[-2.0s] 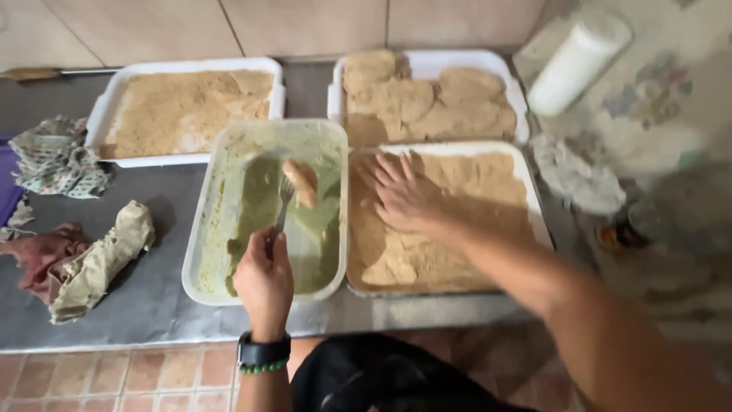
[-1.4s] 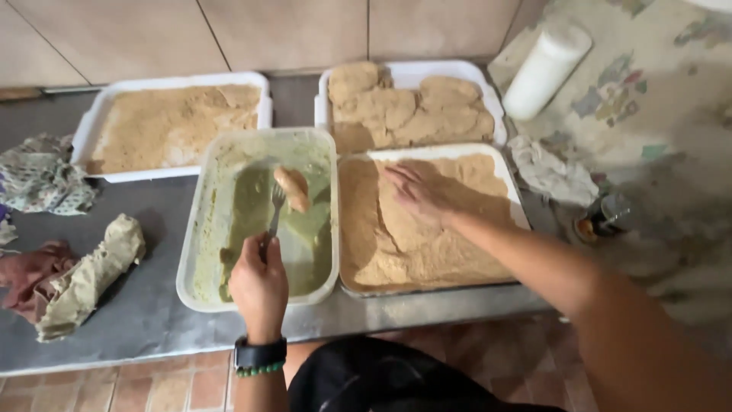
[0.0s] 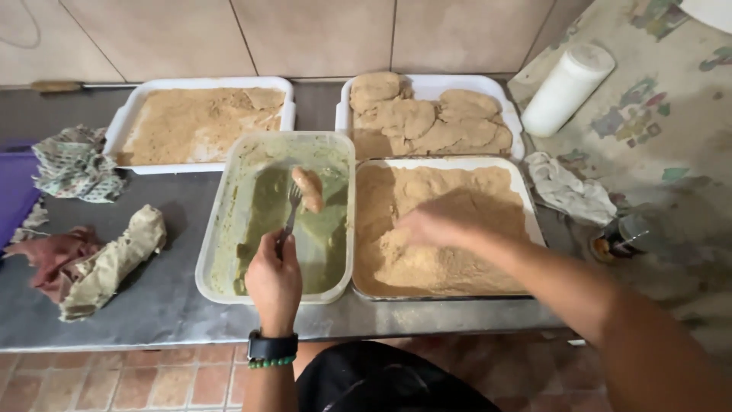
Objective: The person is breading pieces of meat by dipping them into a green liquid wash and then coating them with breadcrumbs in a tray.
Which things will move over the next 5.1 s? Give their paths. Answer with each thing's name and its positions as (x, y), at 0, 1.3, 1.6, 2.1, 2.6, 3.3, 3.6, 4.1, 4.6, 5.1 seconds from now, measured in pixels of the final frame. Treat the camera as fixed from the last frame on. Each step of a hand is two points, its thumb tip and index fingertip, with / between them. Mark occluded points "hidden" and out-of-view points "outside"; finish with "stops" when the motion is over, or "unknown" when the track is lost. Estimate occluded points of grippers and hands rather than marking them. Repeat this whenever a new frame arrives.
broad breaded meat cutlet: hidden (447, 231) (443, 215) (421, 224) (421, 224) (421, 224) (421, 224) (423, 220) (436, 188) (443, 82)
right hand: (413, 225)/(426, 213) (451, 222)/(453, 198) (437, 213)/(426, 204) (466, 212)/(446, 174) (393, 209)/(392, 179) (391, 221)/(380, 182) (414, 219)/(402, 185) (422, 230)/(420, 223) (440, 168)/(442, 159) (442, 68)/(446, 69)

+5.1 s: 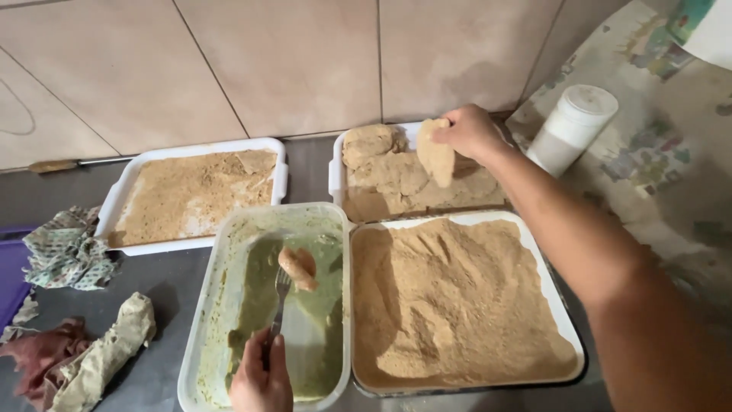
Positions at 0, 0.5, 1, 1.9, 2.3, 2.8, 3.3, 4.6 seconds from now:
metal fork: (279, 307) (279, 308) (270, 301) (418, 304) (401, 334) (282, 307) (283, 301) (281, 311)
broad breaded meat cutlet: (436, 151) (403, 168) stops
small meat fillet: (297, 268) (296, 264) (287, 261) (458, 311) (448, 315) hidden hidden hidden
left hand: (278, 341)/(271, 332) (279, 340)/(271, 331) (270, 337)/(268, 329) (394, 334)/(409, 317) (364, 354)/(394, 326) (277, 344)/(272, 327) stops
right hand: (433, 136)/(437, 134) (423, 152)/(429, 149) (377, 284)/(379, 253) (489, 246)/(491, 238) (459, 296)/(448, 299) (473, 270)/(471, 276) (383, 256)/(397, 270) (382, 347)/(383, 308)

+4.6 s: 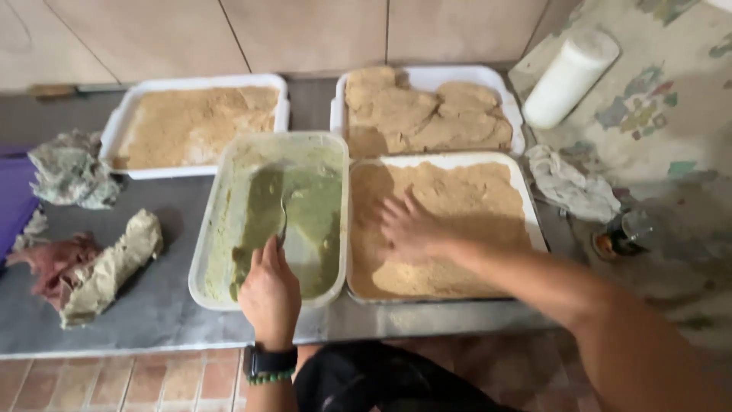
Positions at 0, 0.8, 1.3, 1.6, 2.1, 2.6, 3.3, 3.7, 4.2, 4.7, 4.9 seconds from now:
small meat fillet: hidden (413, 235) (408, 234) (408, 234) (408, 234) (408, 234) (410, 219) (418, 230) stops
right hand: (374, 257)/(377, 227) (422, 245)/(417, 223) (423, 268)/(416, 223) (459, 232)/(455, 207) (376, 211)/(378, 188) (379, 232)/(375, 207) (407, 216)/(400, 202) (451, 185)/(462, 189) (445, 213)/(436, 217) (383, 223)/(382, 195) (375, 242)/(372, 215)

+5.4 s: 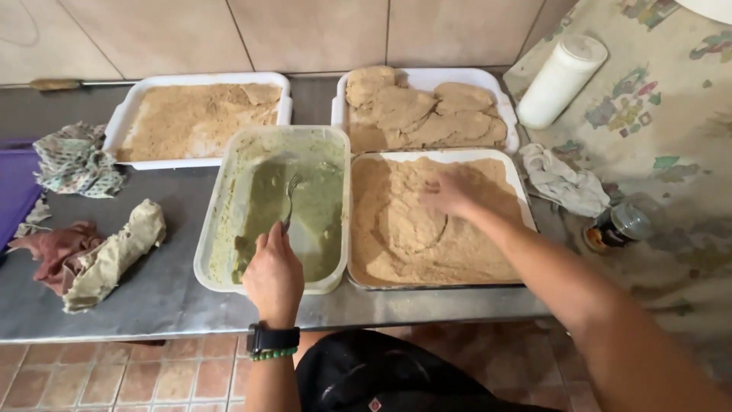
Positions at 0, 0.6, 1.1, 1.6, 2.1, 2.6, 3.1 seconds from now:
small meat fillet: (414, 220) (435, 204) (439, 202) (443, 201) (443, 201) (443, 201) (447, 206)
right hand: (415, 204)/(427, 194) (416, 236)/(405, 224) (395, 214)/(399, 218) (385, 214)/(395, 174) (411, 203)/(419, 167) (424, 201)/(419, 178) (452, 208)/(432, 198)

